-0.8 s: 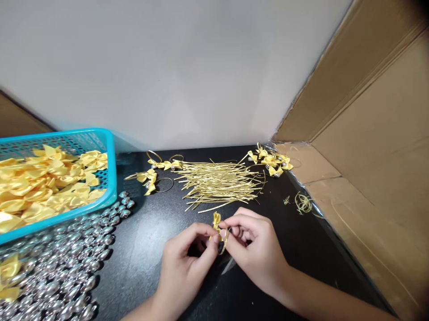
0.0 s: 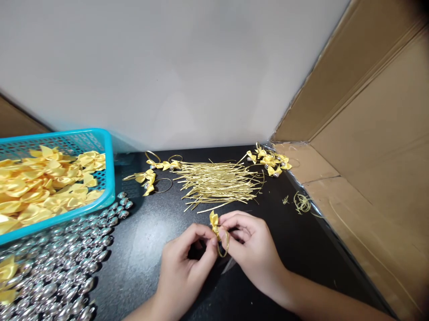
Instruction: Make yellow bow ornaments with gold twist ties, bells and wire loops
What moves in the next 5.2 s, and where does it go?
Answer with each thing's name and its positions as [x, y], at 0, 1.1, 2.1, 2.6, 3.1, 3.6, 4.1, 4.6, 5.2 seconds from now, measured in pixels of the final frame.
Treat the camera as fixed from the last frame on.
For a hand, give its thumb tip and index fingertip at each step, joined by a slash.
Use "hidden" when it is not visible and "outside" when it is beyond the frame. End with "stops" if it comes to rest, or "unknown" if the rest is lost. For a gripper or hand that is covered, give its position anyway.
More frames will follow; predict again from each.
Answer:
left hand: [213, 240]/[216, 247] [214, 237]/[217, 238] [215, 239]/[218, 240] stops
right hand: [220, 236]/[218, 237] [221, 235]/[216, 241] [221, 237]/[216, 242] [221, 236]/[216, 242] [221, 238]/[216, 240] [221, 235]/[220, 241] [227, 228]/[224, 233] [222, 232]/[218, 236] [226, 232]/[224, 237]

